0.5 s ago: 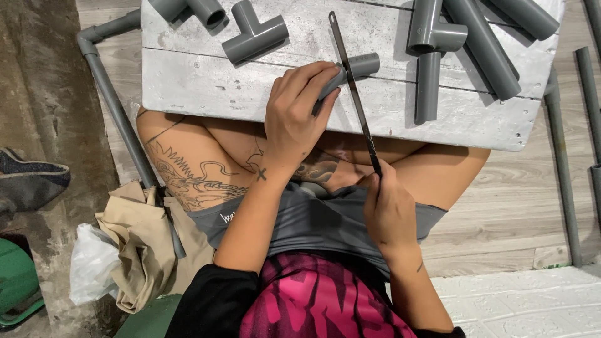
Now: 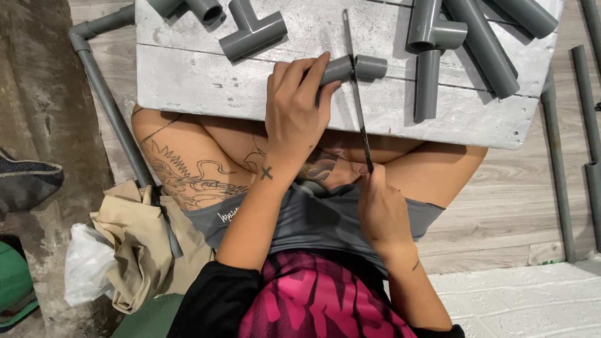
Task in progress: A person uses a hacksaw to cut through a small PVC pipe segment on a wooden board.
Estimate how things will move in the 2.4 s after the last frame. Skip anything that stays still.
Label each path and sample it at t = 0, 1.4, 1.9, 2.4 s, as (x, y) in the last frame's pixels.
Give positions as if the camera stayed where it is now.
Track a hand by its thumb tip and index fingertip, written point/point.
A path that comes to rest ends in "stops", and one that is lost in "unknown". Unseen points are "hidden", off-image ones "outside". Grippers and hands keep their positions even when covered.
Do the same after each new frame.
hacksaw blade with taped handle: (358, 96) (343, 83) (358, 23) outside
short gray PVC pipe segment: (352, 69) (314, 29) (304, 51) (332, 107)
left hand: (335, 82)/(329, 53) (305, 56)/(294, 37) (288, 68)/(273, 35) (310, 103)/(322, 82)
right hand: (364, 180)/(369, 172) (385, 163)/(383, 143) (377, 112)/(399, 79) (331, 123)/(341, 91)

